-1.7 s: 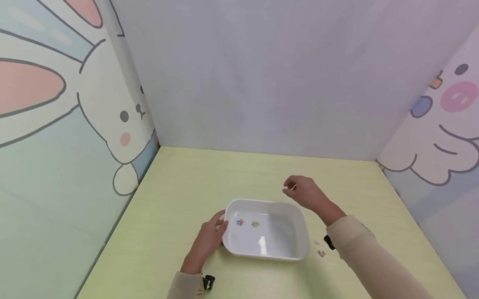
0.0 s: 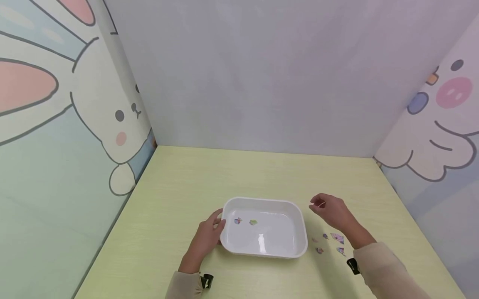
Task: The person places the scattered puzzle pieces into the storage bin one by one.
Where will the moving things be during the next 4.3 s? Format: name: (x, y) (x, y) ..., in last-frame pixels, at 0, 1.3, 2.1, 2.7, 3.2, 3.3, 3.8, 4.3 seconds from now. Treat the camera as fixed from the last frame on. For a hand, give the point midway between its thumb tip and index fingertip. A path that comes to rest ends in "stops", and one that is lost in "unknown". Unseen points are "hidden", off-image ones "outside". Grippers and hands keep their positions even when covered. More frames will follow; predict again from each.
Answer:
right hand: (313, 208) (318, 232) (316, 241) (316, 245) (316, 246) (316, 245) (316, 244) (320, 238)

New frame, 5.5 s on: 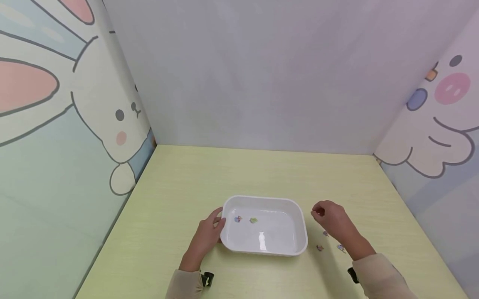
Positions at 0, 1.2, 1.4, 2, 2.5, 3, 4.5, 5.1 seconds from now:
small pale pink puzzle piece: (312, 213) (291, 204) (288, 203) (280, 206) (273, 210) (268, 213) hidden hidden
right hand: (316, 217) (293, 208) (290, 207) (281, 209) (274, 214) (270, 217) (267, 224) (267, 224)

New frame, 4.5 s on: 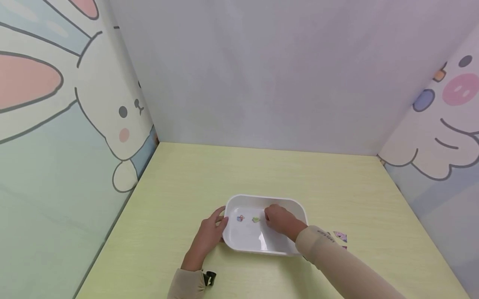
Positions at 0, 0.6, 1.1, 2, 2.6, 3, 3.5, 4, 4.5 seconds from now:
right hand: (270, 224) (270, 224) (271, 223) (268, 221) (272, 217) (278, 213) (290, 206) (306, 203) (318, 210)

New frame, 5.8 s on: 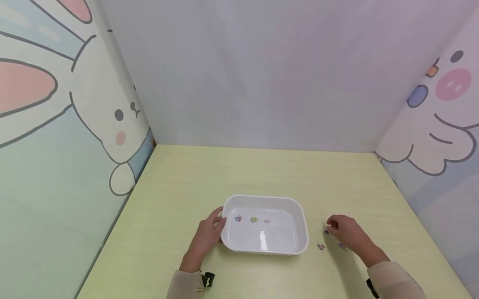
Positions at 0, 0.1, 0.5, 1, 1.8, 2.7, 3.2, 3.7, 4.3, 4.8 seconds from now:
small dark purple puzzle piece: (326, 232) (326, 232) (326, 232) (326, 231) (326, 231) (326, 230) (325, 231) (323, 227) (319, 220) (311, 211)
right hand: (331, 232) (330, 233) (329, 236) (328, 237) (328, 237) (329, 235) (329, 234) (327, 232) (323, 225) (314, 215)

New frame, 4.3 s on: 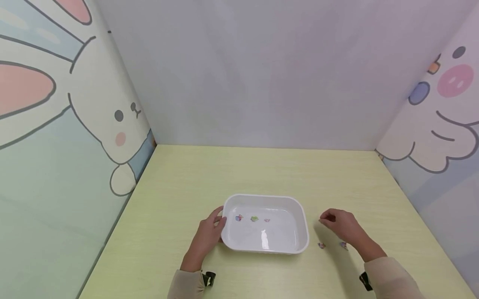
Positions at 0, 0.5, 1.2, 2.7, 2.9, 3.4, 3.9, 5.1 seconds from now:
small dark purple puzzle piece: (320, 219) (312, 210) (294, 208) (278, 216) (277, 217) stops
right hand: (323, 224) (315, 214) (298, 211) (281, 221) stops

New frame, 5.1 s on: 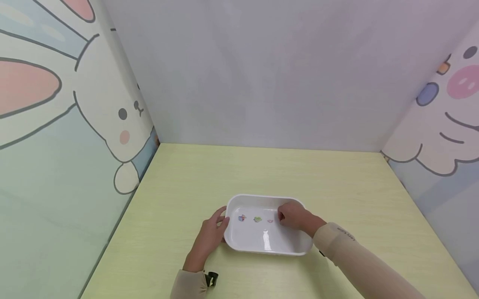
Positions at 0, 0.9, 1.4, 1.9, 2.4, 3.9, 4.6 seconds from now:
right hand: (284, 224) (280, 217) (291, 211) (305, 206) (321, 212) (328, 246) (326, 254)

